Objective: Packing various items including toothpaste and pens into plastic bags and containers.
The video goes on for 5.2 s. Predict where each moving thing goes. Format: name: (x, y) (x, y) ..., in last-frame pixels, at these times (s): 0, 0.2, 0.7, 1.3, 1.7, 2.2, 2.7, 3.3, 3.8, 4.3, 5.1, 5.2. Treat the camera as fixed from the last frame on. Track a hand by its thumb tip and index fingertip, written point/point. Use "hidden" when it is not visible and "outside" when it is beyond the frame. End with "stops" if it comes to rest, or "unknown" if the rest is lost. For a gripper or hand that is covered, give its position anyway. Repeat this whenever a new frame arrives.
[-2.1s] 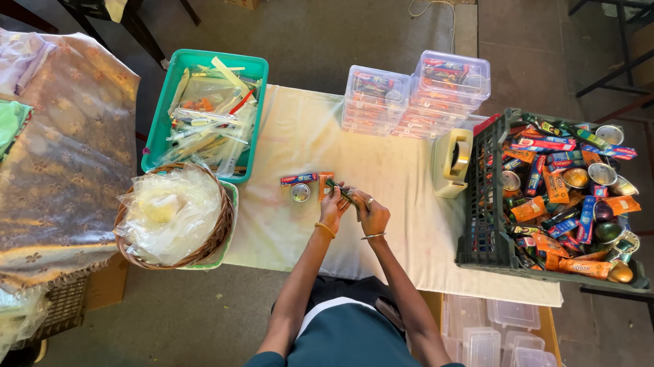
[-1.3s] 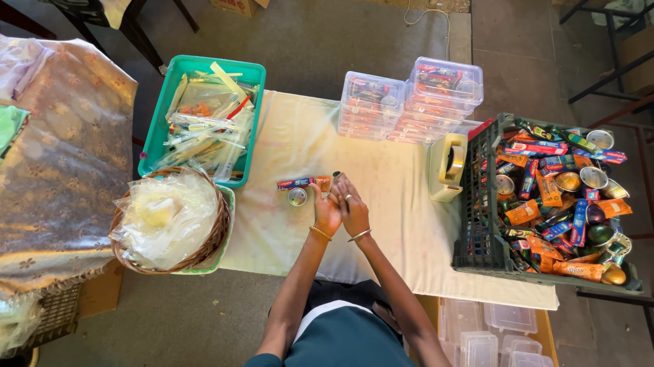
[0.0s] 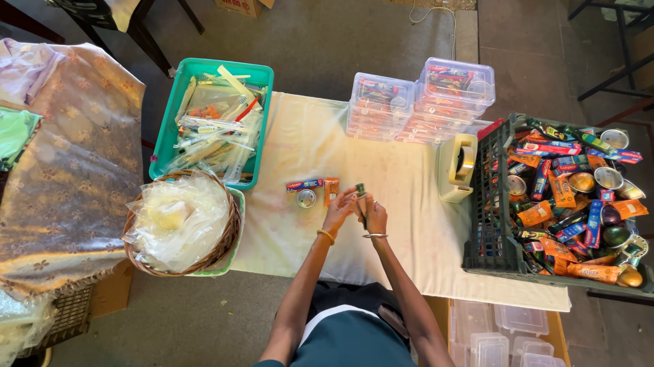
dark green tube: (362, 198) (349, 194) (344, 198) (349, 207) (345, 196) (350, 196) (356, 213) (354, 202) (358, 203) (367, 186) (364, 202) (367, 196)
small brown wiping cloth: (363, 207) (356, 209) (352, 205) (357, 217) (354, 209) (380, 203) (360, 205) (369, 200) (372, 198) (358, 184) (374, 190) (369, 190)
left hand: (354, 196)/(356, 188) (347, 192)/(345, 181) (349, 196)/(347, 193) (344, 201)/(348, 193) (344, 194)/(347, 196) (354, 196)/(358, 195) (360, 208)/(362, 211) (348, 204)/(353, 194) (354, 208)/(356, 196) (366, 208)/(362, 183) (352, 204)/(357, 213) (355, 205)/(359, 212)
right hand: (370, 193)/(361, 209) (362, 197)/(352, 206) (350, 205)/(356, 194) (363, 197)/(346, 221) (362, 196)/(353, 204) (400, 195)/(385, 192) (364, 197)/(362, 199) (373, 189)/(370, 192) (388, 189)/(378, 190) (385, 189)/(368, 178) (387, 179)/(374, 180) (380, 180)/(370, 177)

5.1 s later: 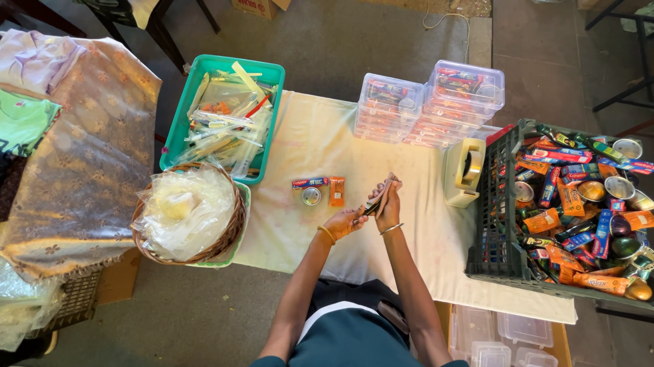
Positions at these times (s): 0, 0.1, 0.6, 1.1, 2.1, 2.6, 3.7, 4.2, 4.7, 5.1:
dark green tube: (374, 204) (378, 198) (375, 201) (383, 202) (374, 205) (360, 195) (347, 206) (328, 197) (279, 195) (285, 190)
small orange tube: (336, 191) (336, 191) (336, 191) (336, 191) (336, 191) (336, 191) (336, 191) (336, 191) (336, 191) (352, 194)
small brown wiping cloth: (385, 192) (380, 192) (378, 195) (390, 196) (387, 192) (360, 200) (357, 204) (365, 199) (301, 198) (336, 211)
left hand: (362, 205)/(366, 214) (365, 206)/(369, 213) (371, 210)/(367, 217) (372, 209)/(376, 216) (371, 218)/(362, 221) (344, 186)/(343, 178) (338, 201)/(336, 190) (318, 205)/(319, 202) (284, 206)/(283, 208) (292, 208)/(278, 194)
right hand: (398, 181)/(385, 182) (391, 182)/(382, 179) (399, 186)/(377, 194) (409, 184)/(396, 185) (392, 186)/(386, 184) (368, 192)/(360, 203) (363, 197)/(360, 216) (372, 194)/(370, 197) (301, 210)/(296, 204) (341, 220)/(336, 210)

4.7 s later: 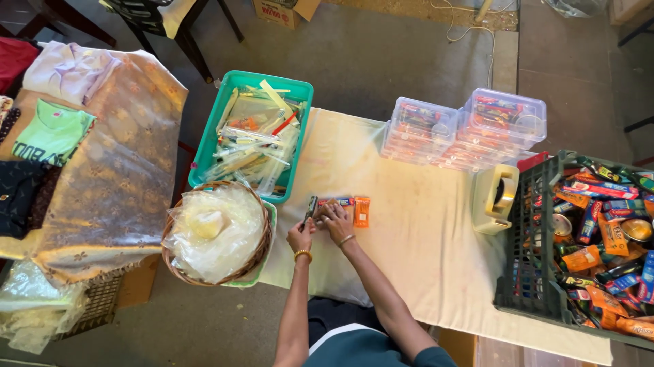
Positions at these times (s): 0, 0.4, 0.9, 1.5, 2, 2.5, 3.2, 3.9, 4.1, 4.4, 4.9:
red and blue toothpaste tube: (337, 202) (337, 202) (351, 209) (373, 231) (370, 226) (379, 226) (391, 225) (378, 209) (377, 213) (381, 228) (391, 232)
small orange tube: (361, 211) (387, 211) (412, 213) stops
small brown wiping cloth: (326, 209) (363, 225) (401, 227) (379, 222) (378, 230) (377, 226) (402, 223) (385, 228) (397, 221) (385, 228) (389, 222)
left hand: (310, 217)/(309, 219) (318, 220)/(305, 206) (336, 222)/(336, 213) (365, 226)/(366, 230) (362, 219)/(366, 215) (368, 213)/(367, 210) (367, 211)/(369, 210) (362, 205)/(373, 199) (367, 210)/(370, 206) (377, 220)/(374, 232) (388, 228)/(382, 230)
right hand: (326, 222)/(321, 215) (367, 233)/(362, 223) (406, 224)/(412, 217) (374, 230)/(373, 217) (379, 225)/(380, 217) (372, 226)/(378, 219) (406, 215)/(397, 217) (382, 219)/(386, 214) (399, 216)/(402, 212) (382, 224)/(383, 211) (393, 222)/(393, 223)

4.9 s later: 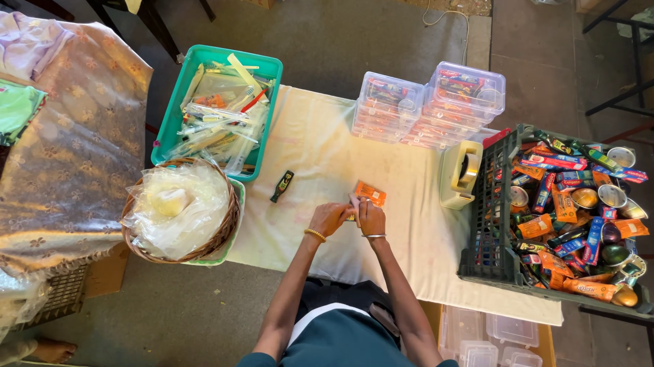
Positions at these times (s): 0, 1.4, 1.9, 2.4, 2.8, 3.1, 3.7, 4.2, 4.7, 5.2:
red and blue toothpaste tube: (350, 211) (361, 205) (361, 196) (355, 209) (355, 210) (353, 207) (358, 212) stops
small brown wiping cloth: (356, 205) (369, 205) (353, 198) (373, 201) (377, 202) (371, 201) (388, 202) stops
left hand: (353, 210)/(348, 212) (355, 222)/(351, 203) (354, 212)/(357, 198) (355, 219)/(355, 208) (356, 217)/(350, 211) (357, 217)/(348, 211) (351, 216)/(347, 219) (349, 215)/(345, 222) (350, 212)/(352, 228) (349, 218)/(346, 226)
right hand: (359, 204)/(360, 206) (383, 197)/(373, 204) (369, 193)/(355, 189) (376, 190)/(366, 192) (377, 192)/(366, 194) (368, 193)/(359, 197) (387, 193)/(374, 195) (388, 198)/(373, 198) (395, 197)/(379, 195) (388, 196)/(377, 196)

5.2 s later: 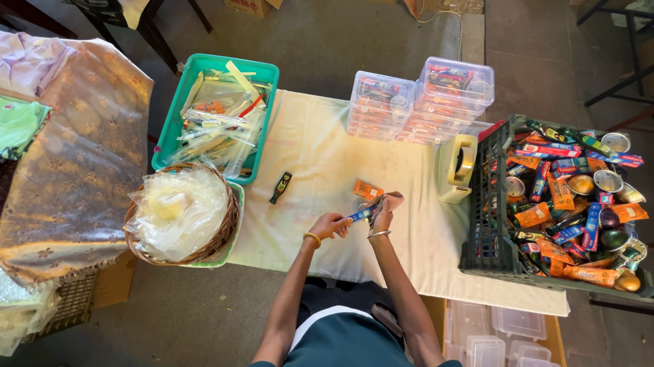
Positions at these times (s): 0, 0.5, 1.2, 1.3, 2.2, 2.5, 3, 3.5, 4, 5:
red and blue toothpaste tube: (361, 214) (362, 216) (372, 192) (366, 203) (362, 188) (351, 200) (347, 209) (346, 203) (345, 204) (335, 233)
small brown wiping cloth: (388, 203) (388, 196) (362, 191) (372, 193) (362, 200) (358, 207) (357, 210) (354, 207) (363, 196) (348, 218)
left hand: (351, 219)/(348, 227) (352, 213)/(359, 215) (362, 210)/(361, 196) (366, 215)/(365, 202) (346, 198)/(339, 189) (343, 203)/(346, 191) (351, 203)/(353, 197) (343, 198)/(342, 191) (325, 191)/(334, 192) (342, 220)/(341, 231)
right hand: (389, 196)/(378, 197) (384, 192)/(375, 199) (380, 191)/(360, 184) (378, 191)/(364, 191) (365, 191)/(357, 196) (354, 204)/(352, 218) (345, 219)/(353, 218) (345, 216)/(359, 208) (355, 202)/(365, 196) (344, 217)/(342, 211)

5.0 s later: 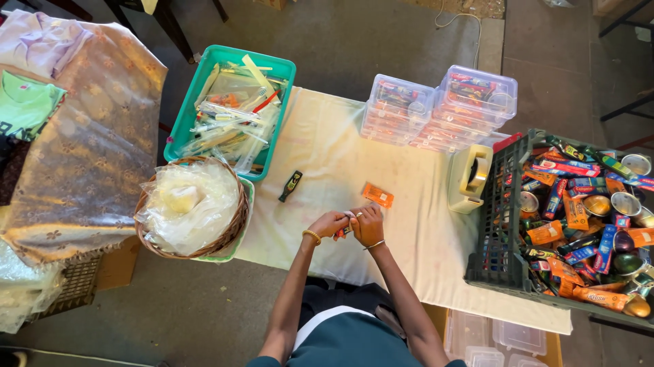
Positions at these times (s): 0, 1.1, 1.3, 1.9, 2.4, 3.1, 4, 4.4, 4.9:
red and blue toothpaste tube: (342, 230) (304, 182) (299, 186) stops
small round foil-topped cup: hidden (377, 213) (377, 213) hidden hidden (346, 204) (350, 209) (356, 209) (346, 202)
small brown wiping cloth: (356, 216) (401, 224) (391, 214) (354, 212) (350, 208) (349, 215) (353, 216) (361, 214) (354, 216)
left hand: (349, 218)/(347, 228) (309, 198)/(296, 185) (317, 199)/(318, 195) (355, 218)/(359, 213) (346, 211)/(351, 207) (338, 202)/(349, 200) (345, 199)/(355, 199) (348, 200)/(355, 202) (337, 196)/(348, 197)
right hand: (351, 215)/(350, 209) (418, 217)/(401, 214) (402, 206)/(405, 204) (354, 219)/(361, 210) (351, 220)/(358, 210) (355, 214)/(354, 206) (353, 209)/(352, 201) (360, 206)/(361, 198) (354, 211)/(356, 206)

